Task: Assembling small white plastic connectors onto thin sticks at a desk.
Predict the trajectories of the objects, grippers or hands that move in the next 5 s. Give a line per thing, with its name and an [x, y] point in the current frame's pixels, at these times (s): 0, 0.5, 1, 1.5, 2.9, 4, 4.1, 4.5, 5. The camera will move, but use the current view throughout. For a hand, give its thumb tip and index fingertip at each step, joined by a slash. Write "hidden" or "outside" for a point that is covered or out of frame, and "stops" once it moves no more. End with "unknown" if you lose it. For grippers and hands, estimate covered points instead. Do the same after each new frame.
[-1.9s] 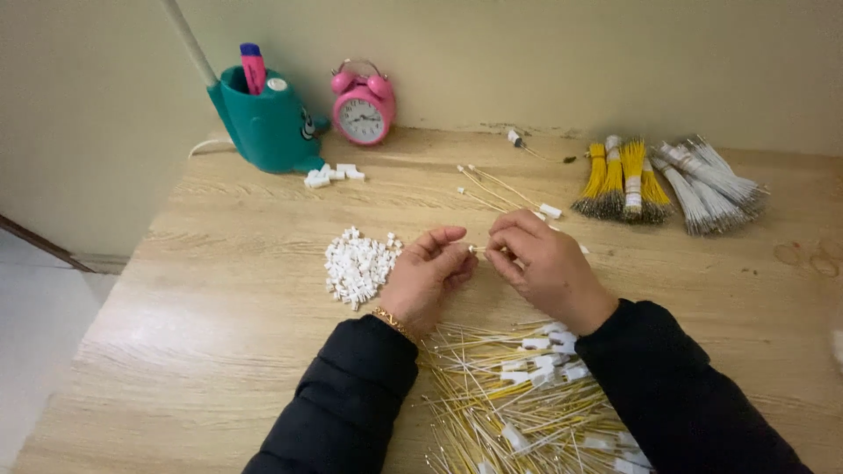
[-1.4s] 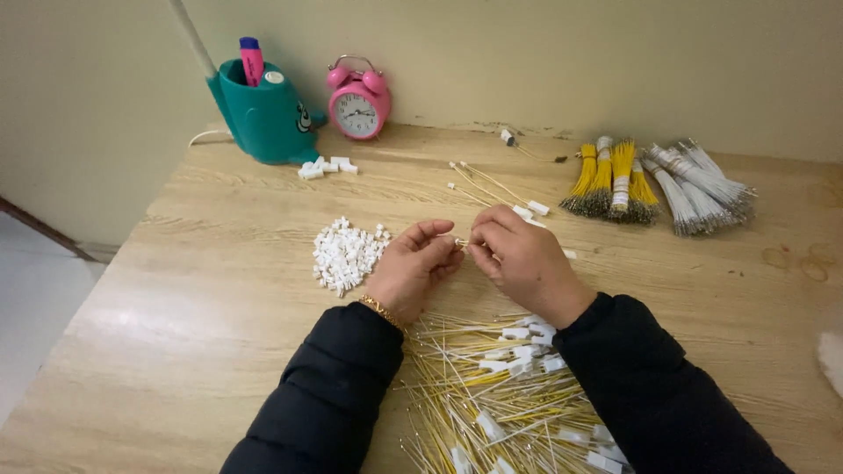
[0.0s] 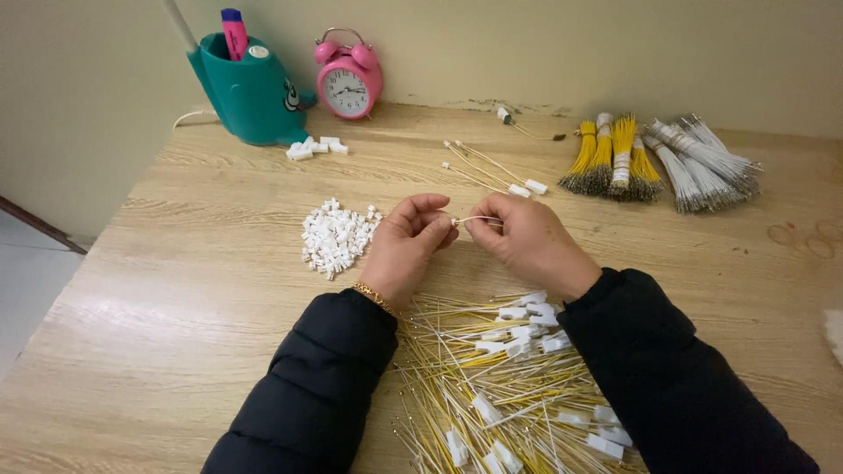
yellow and white wire pair with plug: [498, 221] [499, 220] [486, 210] [492, 203] [474, 220] stops
small white connector: [454, 221] [455, 219] [428, 211] [425, 209] hidden hidden hidden hidden hidden
left hand: [448, 221]/[446, 200] [448, 218]/[445, 198] [422, 211]/[417, 195] [418, 212]/[414, 194] [418, 215]/[425, 205] [436, 230]/[451, 207] [431, 225]/[434, 195] [428, 213]/[428, 196] [416, 210]/[421, 193]
right hand: [466, 229]/[473, 229] [466, 227]/[473, 225] [522, 212]/[516, 214] [533, 184]/[530, 200] [530, 269]/[528, 255] [495, 226]/[499, 221] [495, 224]/[497, 219] [506, 218]/[511, 212] [512, 215]/[505, 198]

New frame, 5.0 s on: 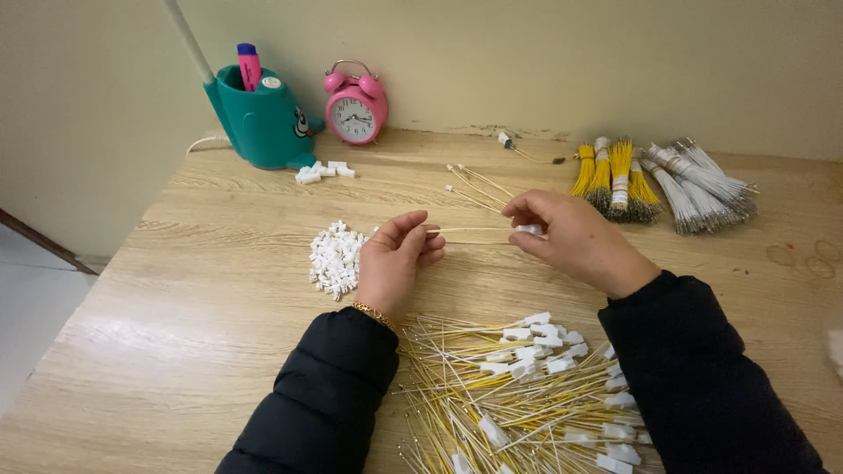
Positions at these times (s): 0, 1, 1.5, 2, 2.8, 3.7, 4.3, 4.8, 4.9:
yellow and white wire pair with plug: [482, 229] [510, 251] [505, 225] [506, 235] [506, 246] stops
left hand: [420, 231]/[425, 215] [452, 244]/[461, 221] [402, 214]/[405, 198] [400, 239]/[386, 233] [413, 260]/[416, 253] [437, 236]/[451, 227] [443, 241]/[452, 230] stops
right hand: [514, 237]/[507, 220] [475, 248]/[476, 252] [495, 223]/[494, 231] [488, 237]/[489, 236] [486, 248]/[485, 249] [478, 244]/[478, 240] stops

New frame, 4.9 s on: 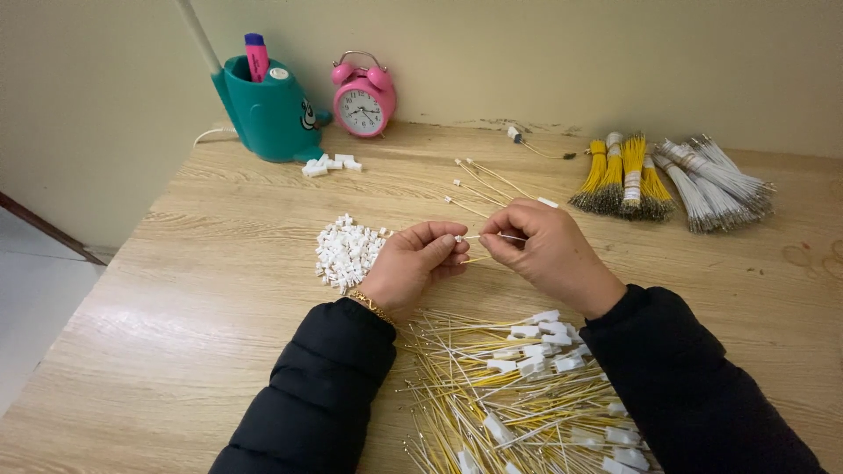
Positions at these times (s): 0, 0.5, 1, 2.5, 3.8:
yellow and white wire pair with plug: [511, 240] [510, 240] [510, 238] [501, 241] [517, 219]
right hand: [485, 238]/[485, 238] [484, 241]/[485, 240] [479, 237]/[480, 240] [470, 247]/[466, 249] [478, 234]/[483, 237]

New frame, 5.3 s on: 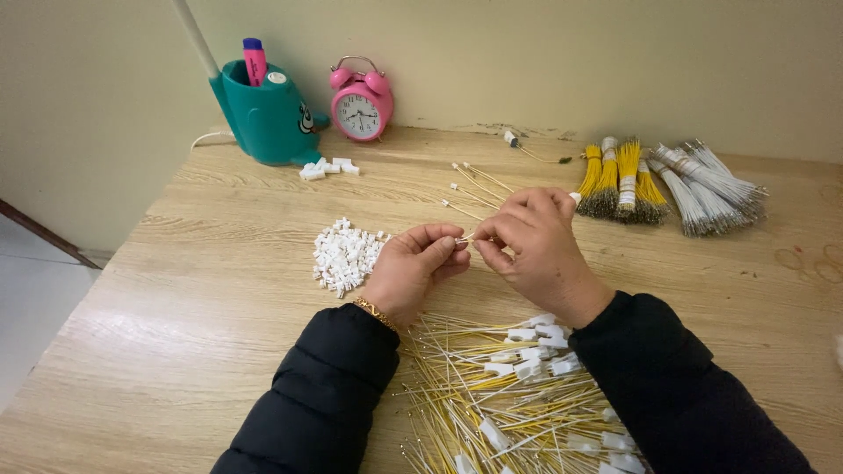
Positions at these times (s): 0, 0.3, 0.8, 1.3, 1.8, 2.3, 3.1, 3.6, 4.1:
yellow and white wire pair with plug: [514, 222] [515, 223] [514, 221] [516, 218] [516, 223] [486, 214] [477, 226] [477, 227] [482, 230]
small white connector: [458, 241] [458, 243] [460, 243] [464, 245] [463, 246] [436, 230] [421, 223] [424, 226] [433, 213]
left hand: [451, 240]/[459, 232] [451, 242]/[459, 233] [452, 244]/[449, 228] [457, 247]/[452, 232] [458, 248]/[453, 234] [430, 234]/[426, 219] [415, 227]/[411, 208] [418, 228]/[412, 213] [424, 234]/[421, 211]
right hand: [476, 238]/[481, 240] [474, 238]/[479, 241] [479, 238]/[482, 241] [476, 243]/[480, 243] [474, 246]/[479, 248] [521, 214]/[511, 198] [525, 218]/[510, 213] [522, 222]/[510, 221] [519, 265]/[513, 268]

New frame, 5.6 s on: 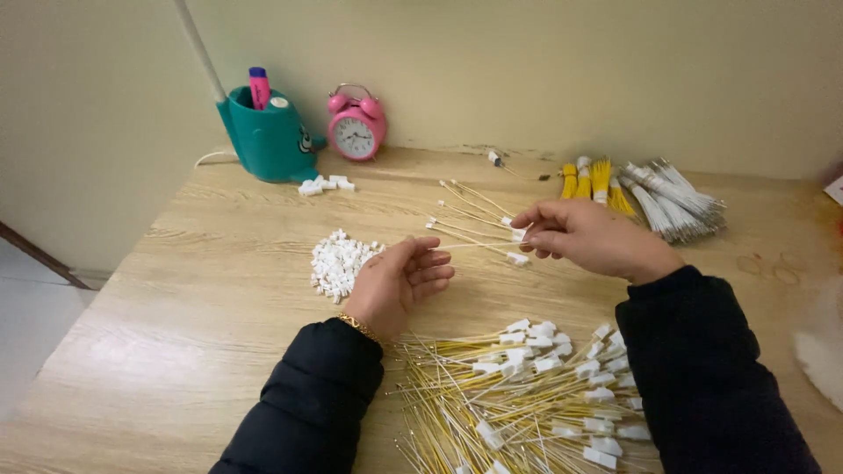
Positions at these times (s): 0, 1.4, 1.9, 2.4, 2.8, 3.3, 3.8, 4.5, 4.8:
yellow and white wire pair with plug: [477, 245] [476, 262] [474, 263] [477, 268] [481, 260] [485, 258] [494, 245] stops
left hand: [415, 240]/[437, 240] [437, 266]/[442, 259] [436, 265]/[443, 257] [365, 231]/[361, 222] [374, 240]/[368, 240] [403, 230]/[404, 223] [436, 249]/[439, 236] [441, 252]/[445, 241] [441, 252]/[446, 240]
right hand: [534, 241]/[517, 231] [477, 262]/[475, 264] [448, 269]/[450, 279] [451, 269]/[449, 269] [455, 262]/[454, 264] [459, 255]/[457, 253] [466, 246]/[464, 243] [467, 251]/[469, 251] [465, 251]/[468, 254]

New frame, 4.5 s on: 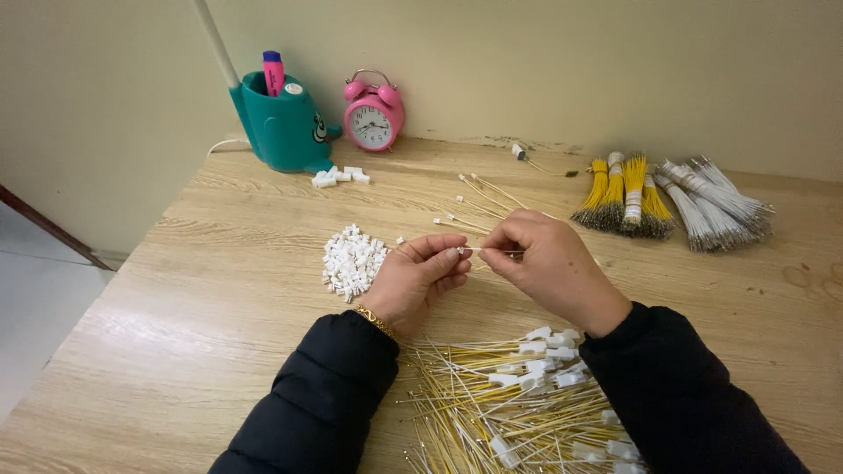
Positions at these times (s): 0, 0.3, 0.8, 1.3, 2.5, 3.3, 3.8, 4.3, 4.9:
yellow and white wire pair with plug: [514, 253] [513, 254] [514, 256] [512, 258] [515, 236] [518, 237] [519, 236] [504, 248] [506, 253]
right hand: [486, 255]/[488, 255] [484, 255]/[487, 258] [485, 256]/[488, 259] [480, 257]/[485, 261] [479, 250]/[482, 254] [478, 252]/[483, 254] [477, 253]/[480, 256] [489, 255]/[492, 247] [538, 338]/[539, 329]

